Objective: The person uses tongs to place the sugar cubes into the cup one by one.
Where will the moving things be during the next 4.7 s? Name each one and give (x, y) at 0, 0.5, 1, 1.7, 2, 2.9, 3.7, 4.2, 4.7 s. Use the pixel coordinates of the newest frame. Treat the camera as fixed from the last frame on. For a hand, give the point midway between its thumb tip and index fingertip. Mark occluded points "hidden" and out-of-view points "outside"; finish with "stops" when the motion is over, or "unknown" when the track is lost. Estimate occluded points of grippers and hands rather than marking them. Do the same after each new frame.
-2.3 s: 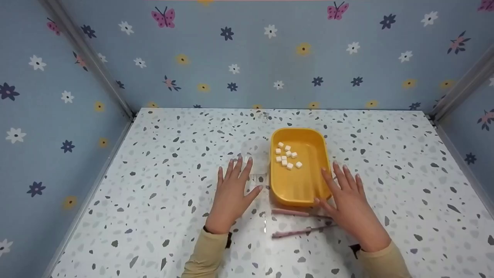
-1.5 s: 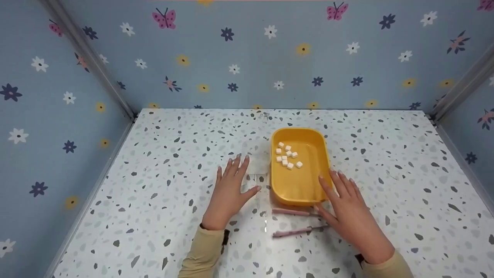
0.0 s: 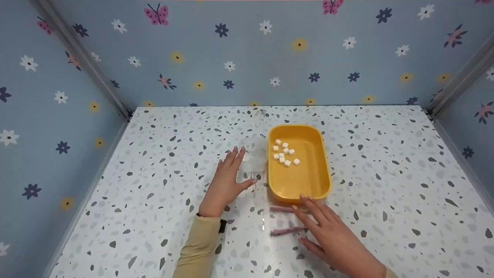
right hand: (290, 221) (284, 230) (278, 233) unknown

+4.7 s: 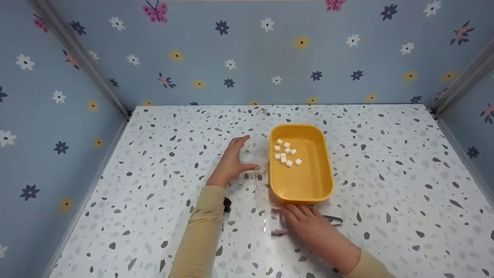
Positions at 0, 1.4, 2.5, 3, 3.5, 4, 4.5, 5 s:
pink-tipped metal tongs: (302, 221) (302, 222) (306, 232) (313, 220) (317, 207) (318, 195) (319, 186) (320, 179)
right hand: (283, 214) (288, 214) (294, 226) (304, 215) (310, 204) (312, 192) (313, 184) (315, 176)

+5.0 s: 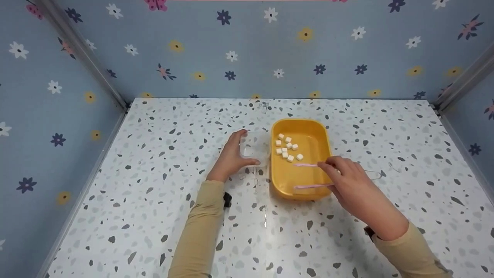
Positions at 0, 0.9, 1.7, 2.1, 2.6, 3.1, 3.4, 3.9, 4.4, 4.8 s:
pink-tipped metal tongs: (323, 175) (325, 167) (326, 159) (325, 155) (322, 153) (321, 152) (320, 150) (317, 152) stops
right hand: (317, 172) (320, 164) (321, 157) (319, 153) (316, 151) (315, 149) (314, 146) (312, 149) stops

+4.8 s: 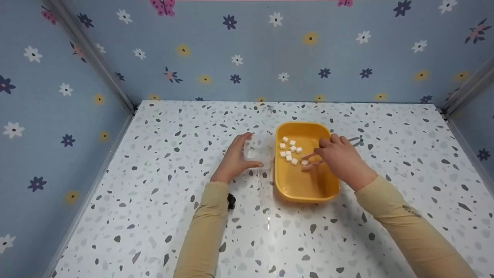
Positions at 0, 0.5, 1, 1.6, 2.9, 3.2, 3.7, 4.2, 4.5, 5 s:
pink-tipped metal tongs: (320, 156) (320, 158) (320, 158) (320, 154) (300, 139) (295, 139) (286, 145) stops
white sugar cube: (305, 162) (305, 165) (305, 164) (304, 161) (282, 146) (275, 147) (268, 151) (268, 151) (268, 152) hidden
right hand: (315, 154) (316, 156) (315, 156) (316, 153) (297, 136) (289, 137) (281, 141) stops

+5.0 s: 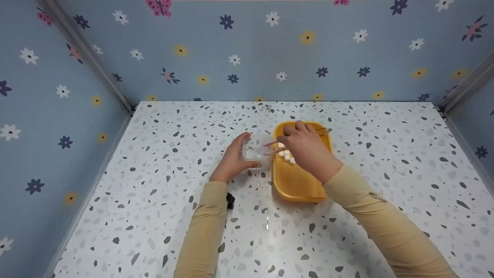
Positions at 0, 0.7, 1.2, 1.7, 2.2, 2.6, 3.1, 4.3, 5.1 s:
pink-tipped metal tongs: (284, 144) (288, 140) (300, 138) (306, 142) (306, 149) (306, 154) stops
right hand: (279, 140) (284, 136) (297, 135) (303, 139) (302, 145) (302, 148) (302, 149) (303, 152) (303, 156)

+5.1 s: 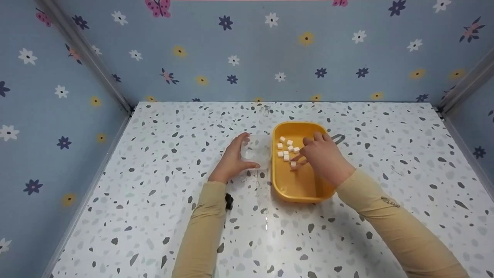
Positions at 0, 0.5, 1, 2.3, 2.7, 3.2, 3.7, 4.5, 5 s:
pink-tipped metal tongs: (305, 157) (305, 157) (305, 157) (309, 154) (308, 149) (307, 143) (300, 139) (284, 141) (281, 144)
white sugar cube: (293, 164) (294, 164) (293, 164) (295, 161) (294, 156) (291, 149) (284, 145) (269, 148) (266, 151)
right hand: (302, 156) (301, 155) (301, 155) (305, 150) (305, 146) (302, 141) (295, 136) (281, 138) (276, 142)

